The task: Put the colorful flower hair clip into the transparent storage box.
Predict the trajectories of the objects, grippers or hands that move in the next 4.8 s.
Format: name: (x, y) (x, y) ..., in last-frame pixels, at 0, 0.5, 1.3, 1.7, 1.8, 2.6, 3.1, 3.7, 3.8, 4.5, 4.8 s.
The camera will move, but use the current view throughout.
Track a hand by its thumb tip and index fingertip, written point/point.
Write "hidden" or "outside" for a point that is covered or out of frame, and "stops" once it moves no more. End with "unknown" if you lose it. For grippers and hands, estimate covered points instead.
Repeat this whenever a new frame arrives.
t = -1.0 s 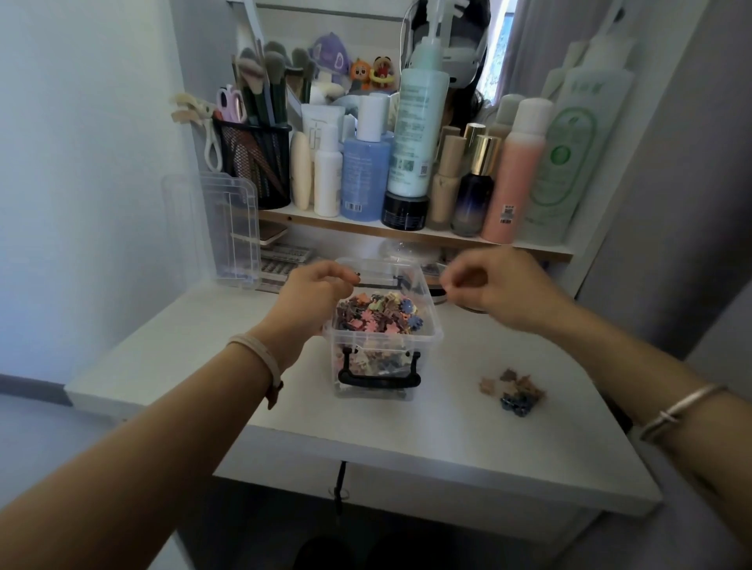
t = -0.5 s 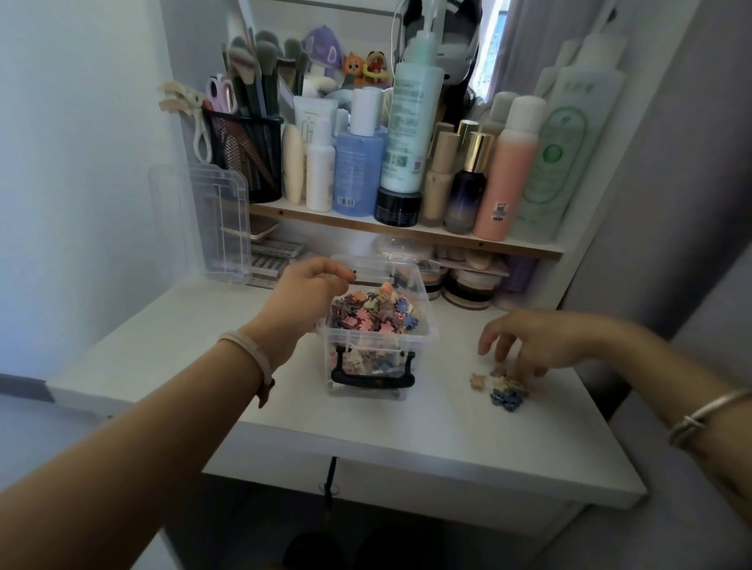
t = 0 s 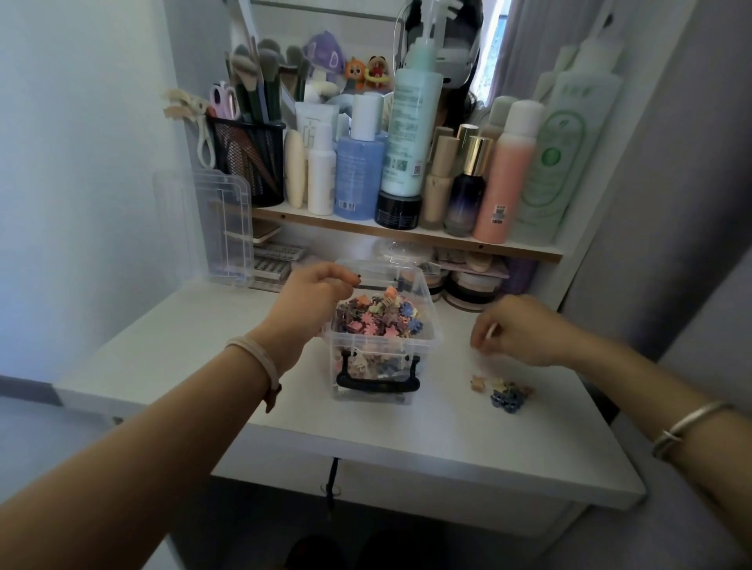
transparent storage box with black latches: (378, 336) (409, 346) stops
brown flower hair clip: (484, 342) (416, 315) hidden hidden hidden hidden hidden hidden hidden hidden hidden
tan flower hair clip: (526, 391) (526, 391) (526, 391) (526, 391) (526, 391) (526, 391) (526, 391) (526, 391) (526, 391) (522, 374) (436, 287)
left hand: (348, 284)/(363, 284) (373, 287)/(391, 289) stops
right hand: (476, 338)/(465, 340) (414, 327)/(402, 314) (465, 386)/(465, 373) (469, 361)/(462, 359) (477, 366)/(467, 362) (450, 273)/(440, 250) (505, 338)/(491, 336) (494, 341)/(494, 336) (499, 347)/(500, 347) (515, 371)/(505, 372) (432, 287)/(423, 272)

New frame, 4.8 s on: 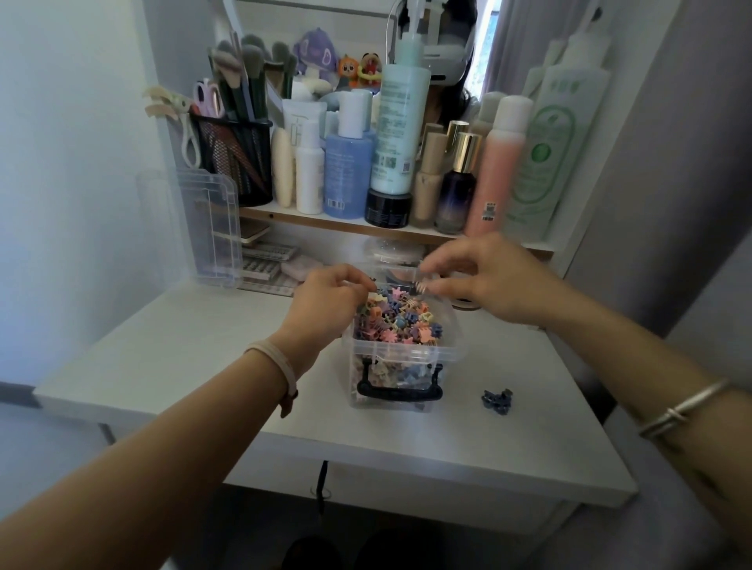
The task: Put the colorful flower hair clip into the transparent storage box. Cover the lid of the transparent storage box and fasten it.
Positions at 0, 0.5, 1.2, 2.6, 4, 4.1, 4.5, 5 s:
transparent storage box with black latches: (398, 341) (398, 341) (399, 341) (282, 322) stops
transparent box lid: (192, 228) (192, 228) (192, 228) (194, 223) (272, 277) (274, 273) (271, 277) (267, 276)
left hand: (360, 284)/(377, 290) (360, 284)/(375, 291) (374, 295)/(381, 285) (159, 240)/(133, 211) (203, 259)/(216, 248) (200, 253)/(204, 239) (196, 263)/(200, 296) (188, 262)/(188, 284)
right hand: (420, 285)/(411, 271) (492, 429)/(462, 393) (436, 262)/(431, 251) (207, 188)/(213, 160) (317, 247)/(334, 272) (312, 248)/(322, 268) (311, 262)/(311, 281) (318, 249)/(342, 287)

